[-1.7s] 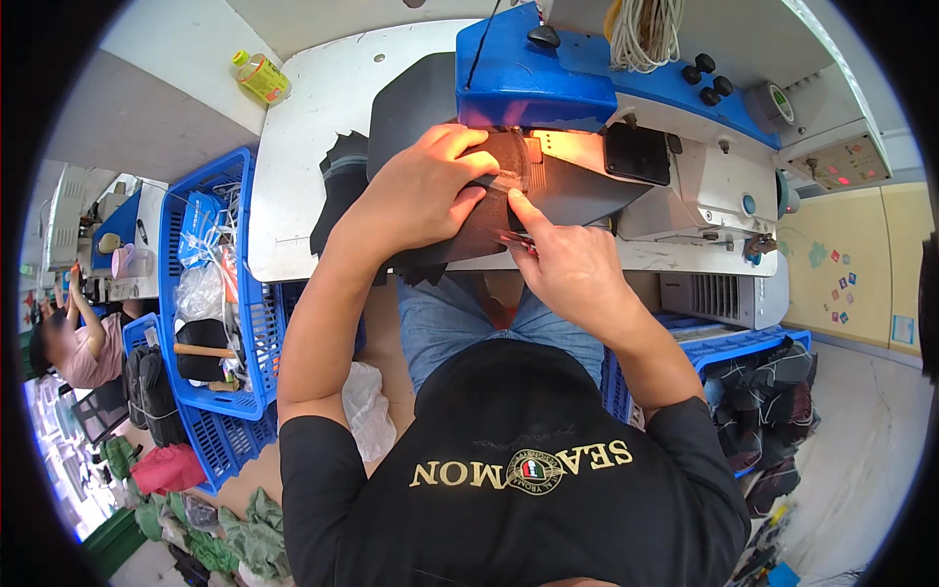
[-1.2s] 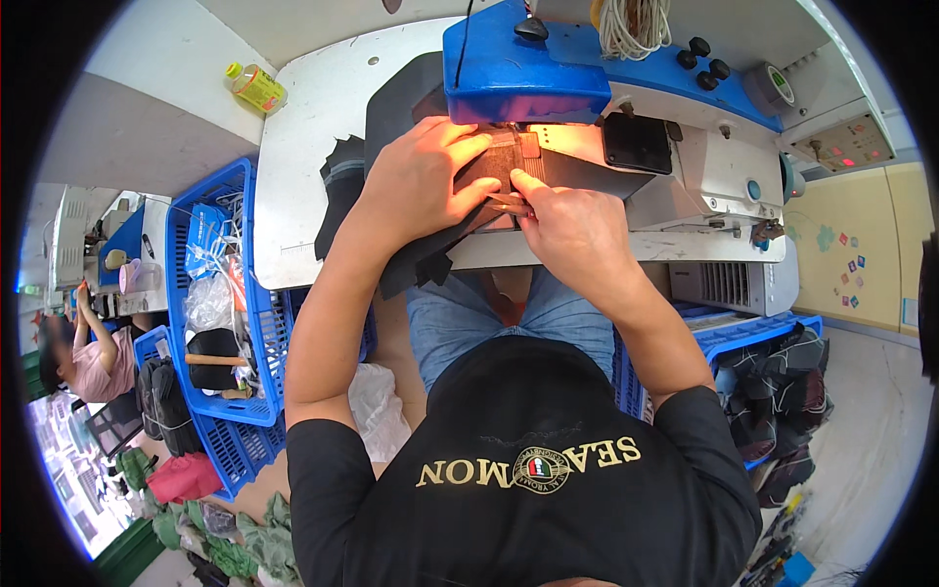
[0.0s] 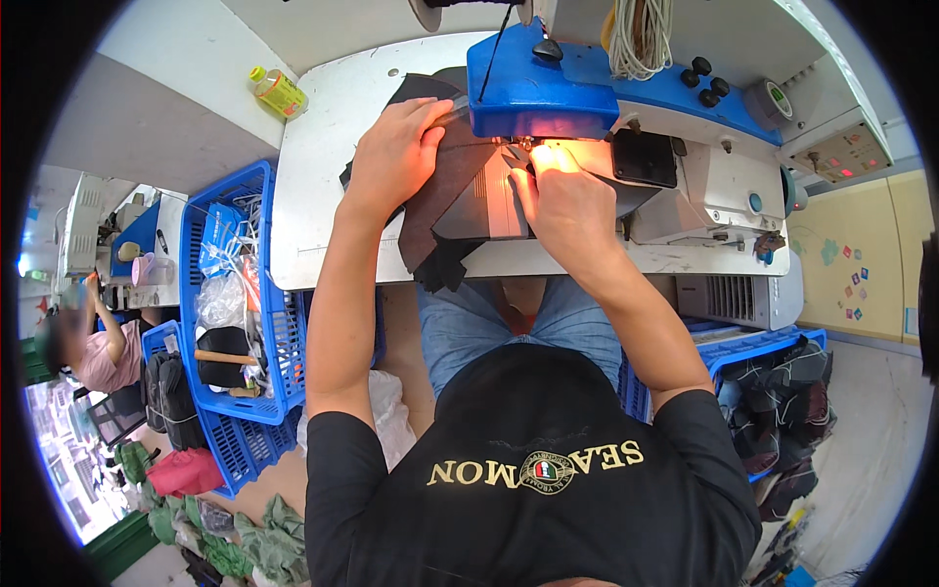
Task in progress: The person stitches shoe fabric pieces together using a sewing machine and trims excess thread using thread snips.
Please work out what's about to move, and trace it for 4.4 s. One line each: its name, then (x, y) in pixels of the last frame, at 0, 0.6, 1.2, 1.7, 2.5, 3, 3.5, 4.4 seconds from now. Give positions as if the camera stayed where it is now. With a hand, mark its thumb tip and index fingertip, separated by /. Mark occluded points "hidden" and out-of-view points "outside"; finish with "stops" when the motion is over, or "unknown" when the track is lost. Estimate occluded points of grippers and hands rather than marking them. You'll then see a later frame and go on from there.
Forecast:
red-handled thread snips: (522, 161) (526, 269) (518, 275) (497, 247) (491, 247) (541, 262) (540, 242) (512, 215)
black shoe fabric piece: (443, 164) (359, 199) stops
black shoe fabric piece: (437, 262) (437, 262) (438, 259) (440, 259) (435, 255) (490, 217) (504, 213) (491, 196)
left hand: (436, 128)/(447, 105) (353, 184)/(358, 160) (431, 195)/(433, 181) (436, 188)/(438, 178) (416, 191)/(413, 174) (458, 240)/(475, 210) (492, 215)/(506, 176) (484, 182)/(491, 157)
right hand: (519, 178)/(537, 168) (505, 275)/(524, 255) (516, 282)/(525, 276) (498, 252)/(496, 236) (494, 246)/(488, 228) (532, 265)/(524, 230) (537, 250)/(530, 211) (524, 227)/(531, 206)

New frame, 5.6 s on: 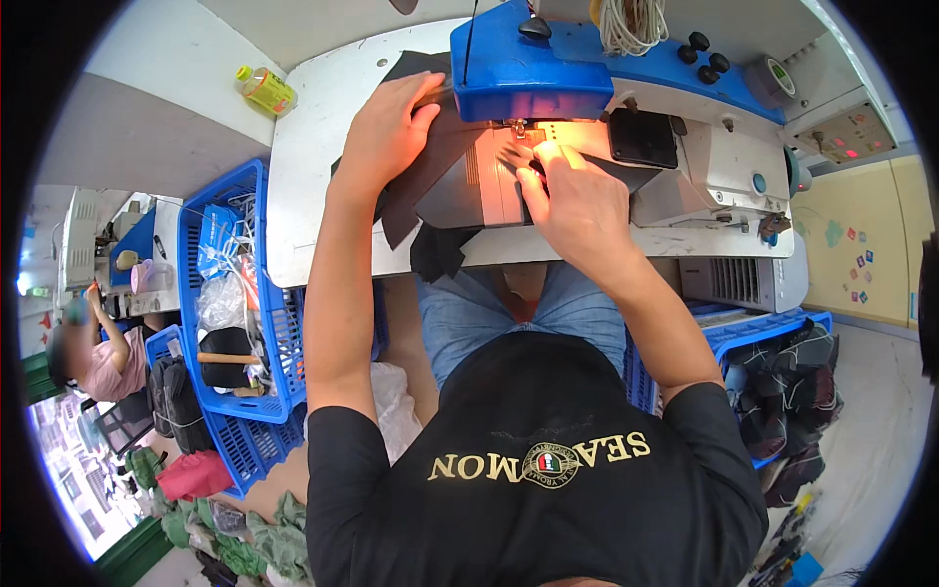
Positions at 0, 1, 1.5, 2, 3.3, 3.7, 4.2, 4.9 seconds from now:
red-handled thread snips: (525, 160) (509, 251) (498, 245) (541, 256) (517, 214) (517, 198) (527, 196) (505, 145)
black shoe fabric piece: (428, 147) (352, 187) stops
black shoe fabric piece: (437, 252) (437, 252) (347, 181) (488, 202) (480, 192) (477, 173) (429, 149) (433, 155)
left hand: (439, 109)/(441, 81) (403, 180)/(394, 153) (309, 197)/(316, 177) (481, 224)/(488, 177) (489, 162)/(488, 147) (495, 173)/(489, 131) (491, 130)/(486, 97) (423, 126)/(440, 102)
right hand: (523, 175)/(541, 156) (511, 260)/(518, 254) (502, 249)/(492, 230) (526, 257)/(522, 212) (524, 226)/(523, 182) (533, 208)/(523, 168) (516, 205)/(534, 170) (506, 158)/(518, 143)

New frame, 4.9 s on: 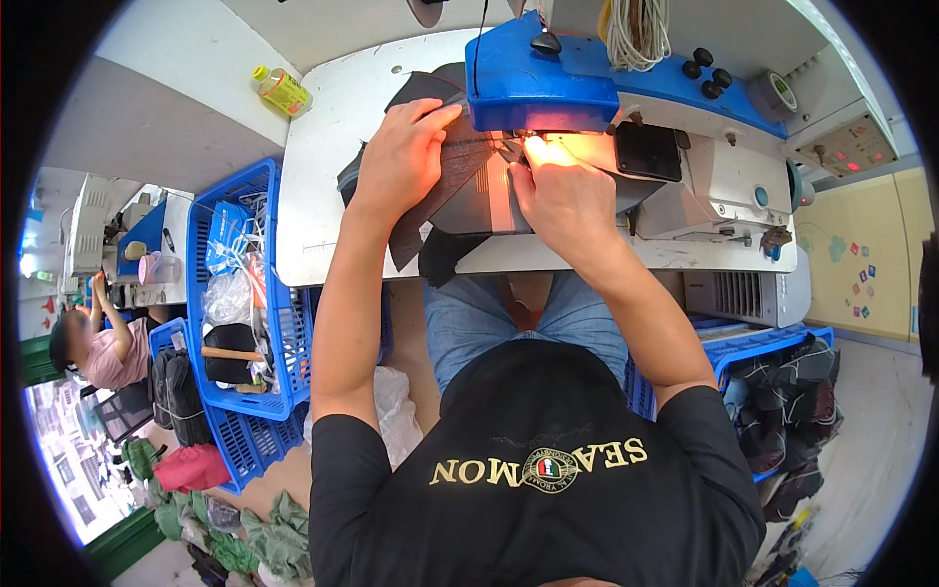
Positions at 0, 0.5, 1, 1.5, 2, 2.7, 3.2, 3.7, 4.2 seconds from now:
red-handled thread snips: (516, 154) (517, 265) (506, 242) (502, 243) (501, 243) (529, 276) (553, 256) (554, 249) (538, 228)
black shoe fabric piece: (446, 161) (369, 196) stops
black shoe fabric piece: (442, 257) (442, 257) (442, 254) (441, 256) (441, 256) (418, 203) (509, 203) (515, 200) (503, 200)
left hand: (437, 133)/(454, 110) (360, 178)/(361, 153) (442, 194)/(442, 174) (447, 185)/(443, 167) (449, 183)/(443, 164) (368, 206)/(371, 188) (508, 224)/(501, 175) (508, 211)/(508, 172) (498, 193)/(502, 163)
right hand: (517, 167)/(529, 152) (507, 278)/(526, 259) (508, 245)/(510, 231) (509, 247)/(507, 229) (506, 244)/(504, 226) (526, 272)/(508, 231) (554, 268)/(541, 223) (560, 262)/(549, 216) (547, 236)/(545, 194)

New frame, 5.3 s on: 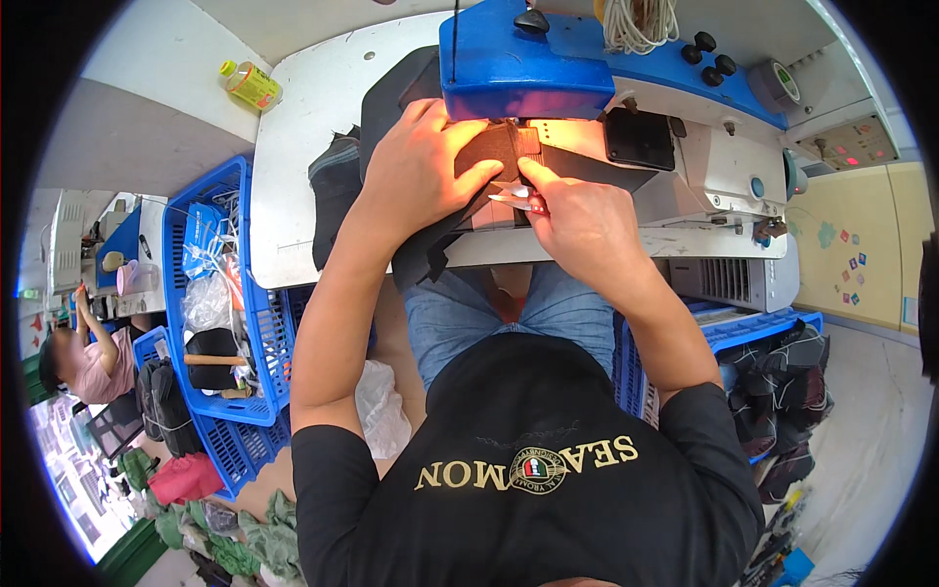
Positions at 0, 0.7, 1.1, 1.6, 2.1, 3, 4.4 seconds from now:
red-handled thread snips: (522, 198) (520, 160) (509, 143) (510, 158) (548, 238) (584, 242) (577, 255)
black shoe fabric piece: (472, 173) (417, 145) (432, 160) (433, 187) (498, 262) (511, 297) (519, 288)
left hand: (490, 166)/(480, 126) (447, 97)/(446, 68) (423, 124)/(422, 92) (422, 154)/(428, 127) (473, 316)/(500, 304) (480, 350)/(508, 340) (489, 345)/(509, 336)
right hand: (529, 203)/(528, 166) (523, 172)/(541, 160) (509, 160)/(526, 148) (519, 171)/(536, 162) (532, 247)/(532, 255) (546, 254)/(545, 254) (573, 261)/(581, 265)

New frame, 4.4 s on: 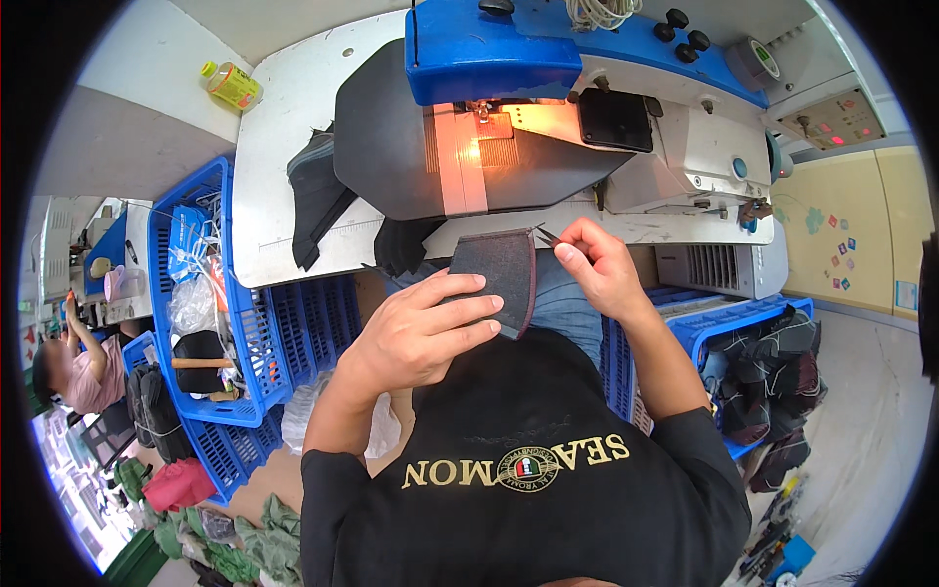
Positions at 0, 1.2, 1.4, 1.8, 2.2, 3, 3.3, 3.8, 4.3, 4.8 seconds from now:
red-handled thread snips: (556, 242) (565, 247) (569, 244) (567, 247) (572, 247) (582, 246) (550, 255) (508, 255) (482, 261) (509, 249)
black shoe fabric piece: (496, 276) (500, 276) (500, 276) (502, 276) (502, 280) (502, 288) (284, 229) (321, 182) (321, 178) (312, 185)
right hand: (552, 248)/(561, 252) (551, 254)/(574, 244) (553, 254)/(577, 245) (554, 252)/(573, 245) (557, 252)/(577, 247) (570, 253)/(585, 254) (540, 261)/(558, 258) (506, 260)/(507, 253) (487, 262)/(483, 257) (497, 254)/(509, 250)

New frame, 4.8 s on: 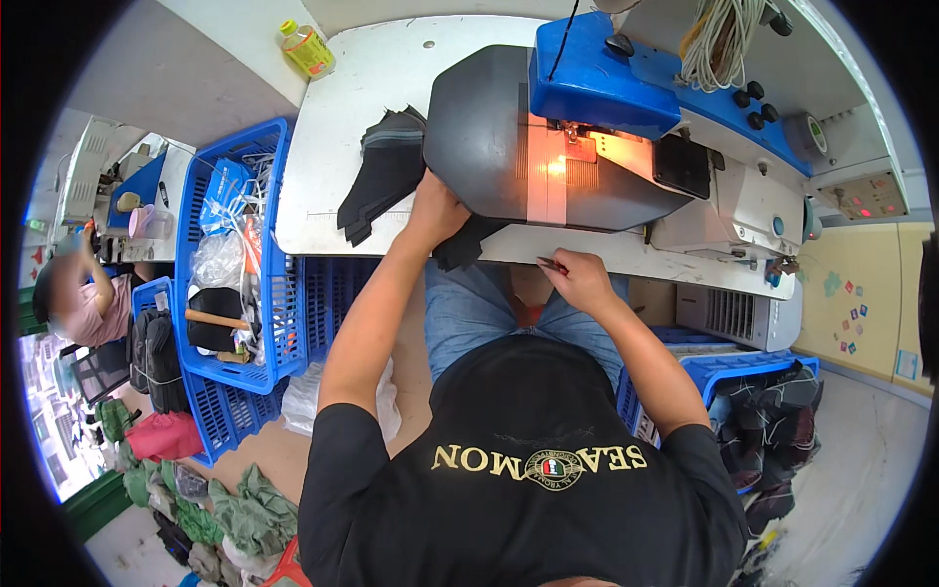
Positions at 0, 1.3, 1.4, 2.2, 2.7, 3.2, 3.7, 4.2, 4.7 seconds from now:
red-handled thread snips: (553, 266) (578, 226) (577, 226) (563, 226) (563, 199) (575, 200) (573, 174) (563, 148) (553, 271)
black shoe fabric piece: (461, 242) (557, 202) (556, 202) (536, 196) (534, 171) (496, 160) (461, 135) (475, 147) (390, 169)
left hand: (472, 186)/(469, 160) (544, 198)/(542, 160) (544, 197)/(543, 158) (531, 173)/(541, 161) (547, 187)/(544, 141) (543, 150)/(541, 116) (511, 114)/(513, 78) (504, 137)/(498, 98) (379, 147)/(385, 123)
right hand: (542, 268)/(553, 267) (570, 242)/(564, 206) (571, 243)/(565, 206) (563, 233)/(570, 193) (567, 207)/(578, 193) (572, 205)/(580, 172) (574, 186)/(591, 167) (558, 160)/(575, 155) (548, 284)/(557, 261)

